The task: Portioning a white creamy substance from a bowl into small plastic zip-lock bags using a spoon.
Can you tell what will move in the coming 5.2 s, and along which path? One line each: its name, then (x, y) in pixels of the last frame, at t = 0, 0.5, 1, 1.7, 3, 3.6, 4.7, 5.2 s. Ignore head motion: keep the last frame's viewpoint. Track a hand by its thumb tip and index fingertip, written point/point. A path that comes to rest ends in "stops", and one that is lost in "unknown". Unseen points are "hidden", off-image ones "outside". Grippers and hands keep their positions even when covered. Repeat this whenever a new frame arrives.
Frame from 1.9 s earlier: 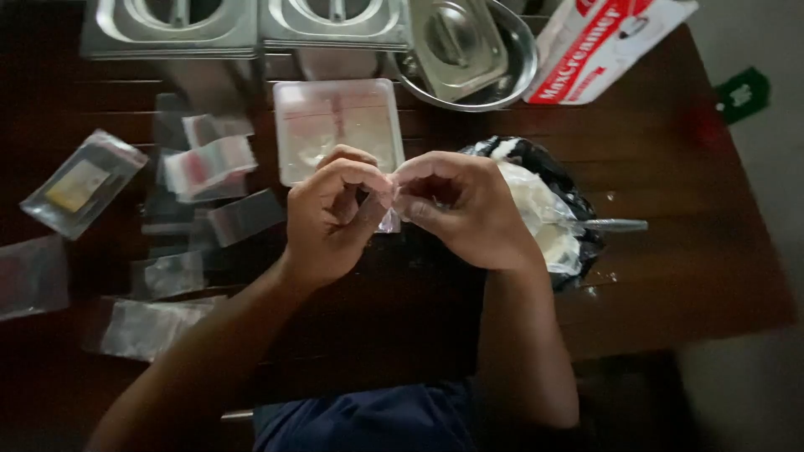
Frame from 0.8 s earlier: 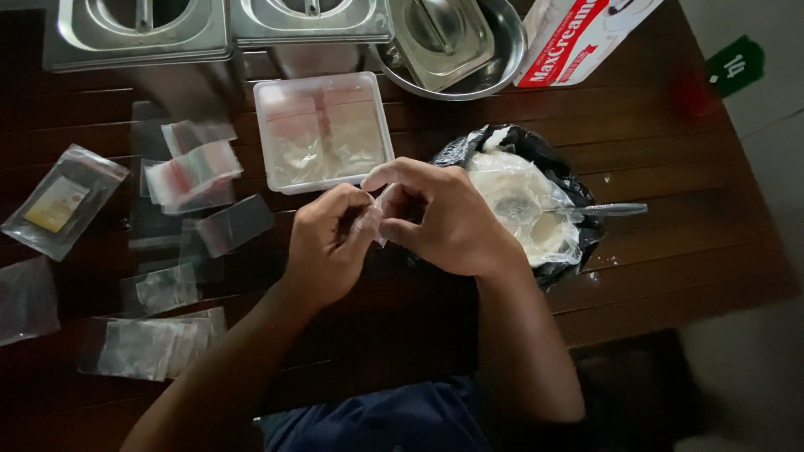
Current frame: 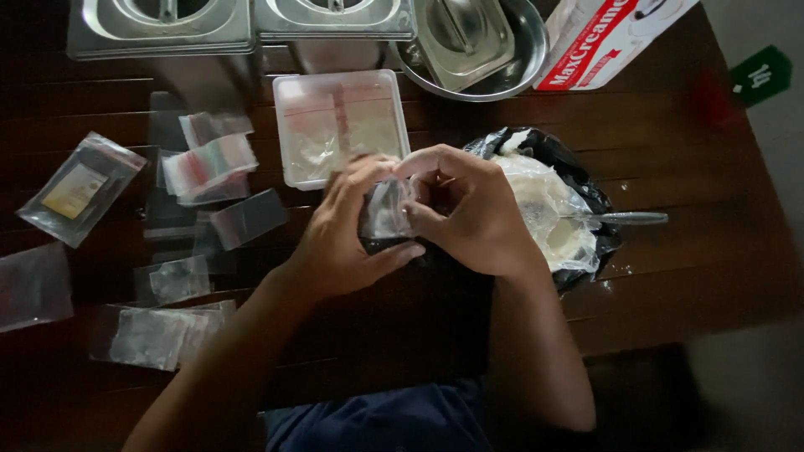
small clear zip-lock bag: (388, 210) (378, 218) (363, 207) (361, 214) (527, 209) (505, 200) (506, 209) (513, 218)
metal spoon: (611, 218) (611, 218) (611, 218) (611, 218) (580, 221) (604, 224) (634, 232) (663, 234)
left hand: (422, 245)/(391, 166) (412, 235)/(389, 187) (396, 219)/(378, 180) (393, 221)/(384, 189) (552, 226)/(547, 183) (531, 224)/(530, 177) (524, 235)/(530, 193) (530, 244)/(536, 201)
right hand: (409, 204)/(395, 165) (409, 207)/(404, 179) (390, 222)/(383, 220) (380, 227)/(381, 211) (622, 216)/(643, 202) (633, 229)/(632, 223) (686, 215)/(675, 209) (746, 214)/(730, 205)

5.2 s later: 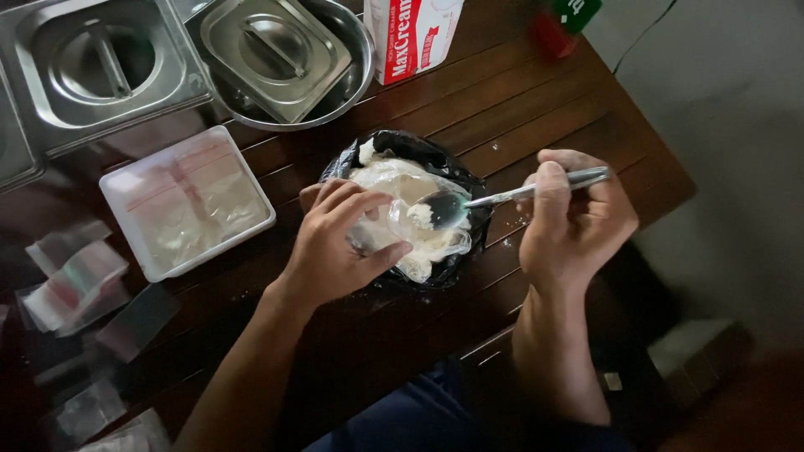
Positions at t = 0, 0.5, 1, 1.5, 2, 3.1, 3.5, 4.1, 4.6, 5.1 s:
small clear zip-lock bag: (381, 227) (378, 222) (361, 220) (366, 217) (360, 209) (371, 210) (379, 213) (382, 215) (382, 225) (375, 224)
metal spoon: (509, 196) (441, 206) (381, 228) (479, 185) (450, 199) (459, 198) (460, 204) (505, 195) (505, 192) (431, 207)
left hand: (407, 244)/(395, 204) (415, 235)/(392, 192) (395, 225)/(357, 191) (402, 229)/(364, 193) (388, 216)/(354, 174) (399, 220)/(371, 179) (404, 225)/(384, 182) (400, 233)/(389, 188) (415, 244)/(392, 201) (414, 235)/(385, 197)
right hand: (552, 163)/(540, 158) (467, 178)/(458, 165) (393, 228)/(393, 212) (535, 154)/(528, 146) (452, 202)/(446, 201) (481, 195)/(470, 192) (480, 185)/(471, 187) (549, 162)/(532, 170) (559, 161)/(536, 159) (466, 181)/(457, 167)

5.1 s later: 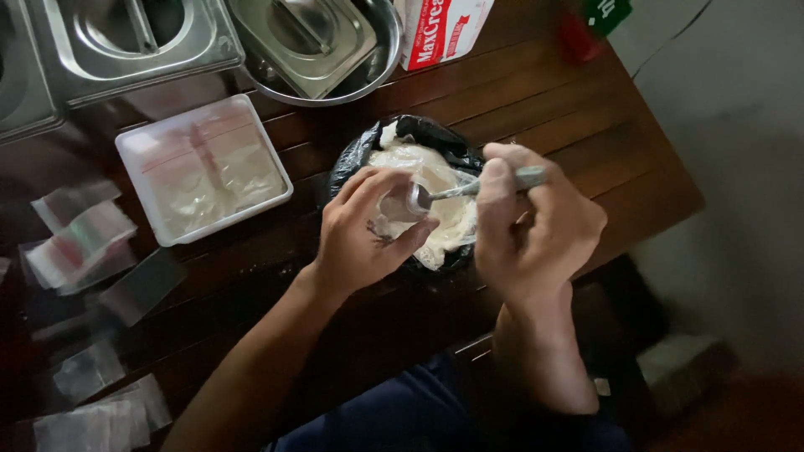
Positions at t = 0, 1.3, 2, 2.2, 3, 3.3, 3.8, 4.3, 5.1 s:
small clear zip-lock bag: (398, 206) (368, 198) (371, 201) (367, 202) (379, 208) (384, 208) (383, 196) (385, 199) (397, 208)
metal spoon: (467, 188) (389, 230) (406, 211) (405, 211) (459, 199) (536, 170) (481, 185) (497, 185) (520, 168)
left hand: (436, 220)/(411, 179) (399, 202)/(353, 169) (416, 212)/(357, 165) (416, 206)/(358, 166) (426, 221)/(379, 176) (423, 224)/(385, 184) (415, 210)/(390, 170) (420, 215)/(395, 174) (432, 233)/(401, 183)
right hand: (503, 166)/(493, 152) (394, 246)/(397, 226) (415, 217)/(417, 200) (417, 215)/(418, 199) (501, 197)/(502, 184) (608, 164)/(589, 150) (504, 165)/(492, 162) (537, 151)/(521, 155) (586, 135)/(556, 136)

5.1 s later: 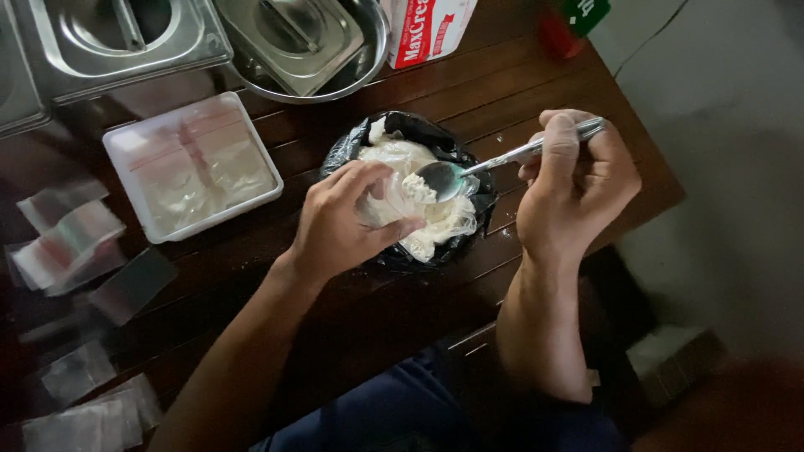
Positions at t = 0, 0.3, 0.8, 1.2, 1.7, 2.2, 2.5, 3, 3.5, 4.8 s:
small clear zip-lock bag: (387, 201) (384, 204) (379, 200) (367, 199) (356, 200) (373, 203) (373, 202) (368, 195) (366, 194) (231, 242)
metal spoon: (505, 157) (485, 160) (443, 177) (419, 192) (400, 204) (476, 165) (494, 164) (512, 162) (469, 178) (481, 176)
left hand: (422, 224)/(390, 176) (424, 225)/(392, 182) (426, 216)/(385, 177) (416, 204)/(363, 171) (397, 199)/(350, 172) (413, 211)/(375, 180) (408, 208)/(377, 191) (403, 200)/(367, 188) (399, 191)/(365, 185) (276, 226)/(222, 205)
right hand: (567, 123)/(539, 126) (535, 123)/(512, 130) (477, 153)/(471, 136) (434, 194)/(436, 171) (409, 224)/(405, 200) (525, 138)/(509, 130) (551, 135)/(528, 135) (561, 142)/(546, 140) (486, 162)/(491, 150) (253, 214)/(229, 223)

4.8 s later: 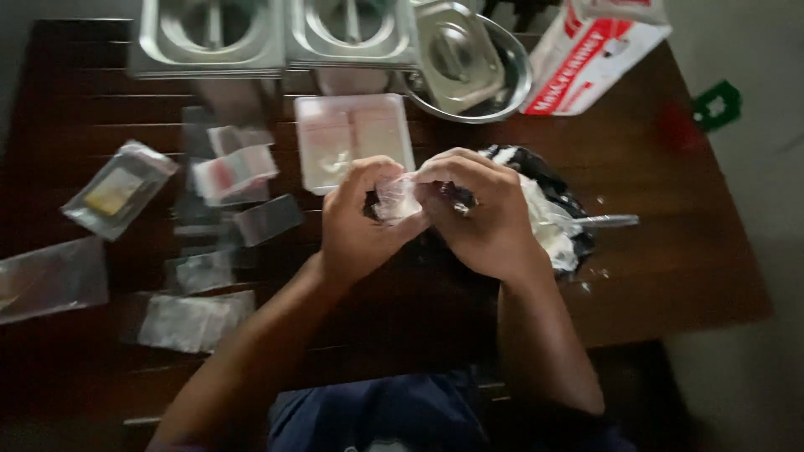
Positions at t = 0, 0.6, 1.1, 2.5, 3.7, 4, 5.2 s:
small clear zip-lock bag: (397, 198) (327, 189) (346, 207) (353, 187) (353, 191) (362, 188) (384, 134)
left hand: (425, 200)/(398, 169) (319, 175)/(317, 173) (346, 216)/(340, 205) (331, 205)/(327, 193) (350, 227)/(337, 201) (353, 224)/(344, 208) (340, 203)/(336, 185)
right hand: (426, 181)/(413, 181) (333, 181)/(327, 181) (360, 188)/(363, 187) (342, 213)/(348, 151) (342, 194)/(353, 206) (351, 185)/(362, 199) (391, 154)/(398, 154)

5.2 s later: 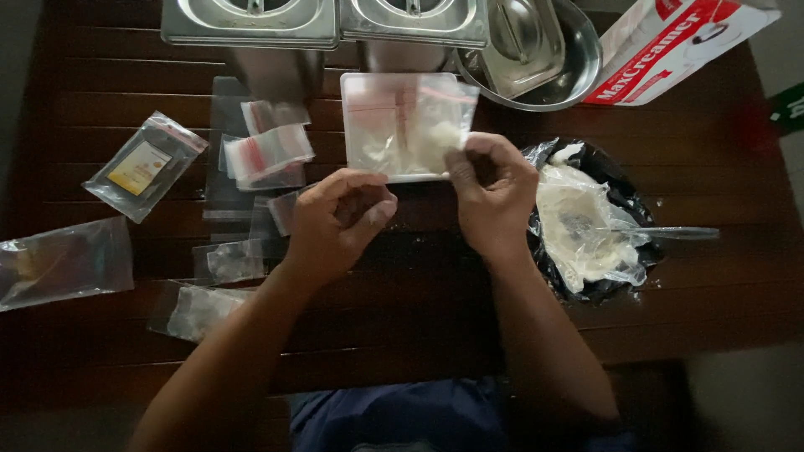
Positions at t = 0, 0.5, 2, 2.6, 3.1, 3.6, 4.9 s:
small clear zip-lock bag: (442, 126) (425, 120) (430, 131) stops
left hand: (393, 203)/(388, 182) (371, 193)/(369, 178) (303, 156)/(308, 131) (270, 176)/(274, 162) (197, 347)/(230, 297) (204, 346)/(232, 300) (244, 382)/(255, 304)
right hand: (452, 150)/(461, 150) (428, 139)/(444, 135) (387, 208)/(379, 191) (360, 252)/(346, 232) (353, 266)/(344, 242) (357, 264)/(346, 238) (355, 271)/(348, 241)

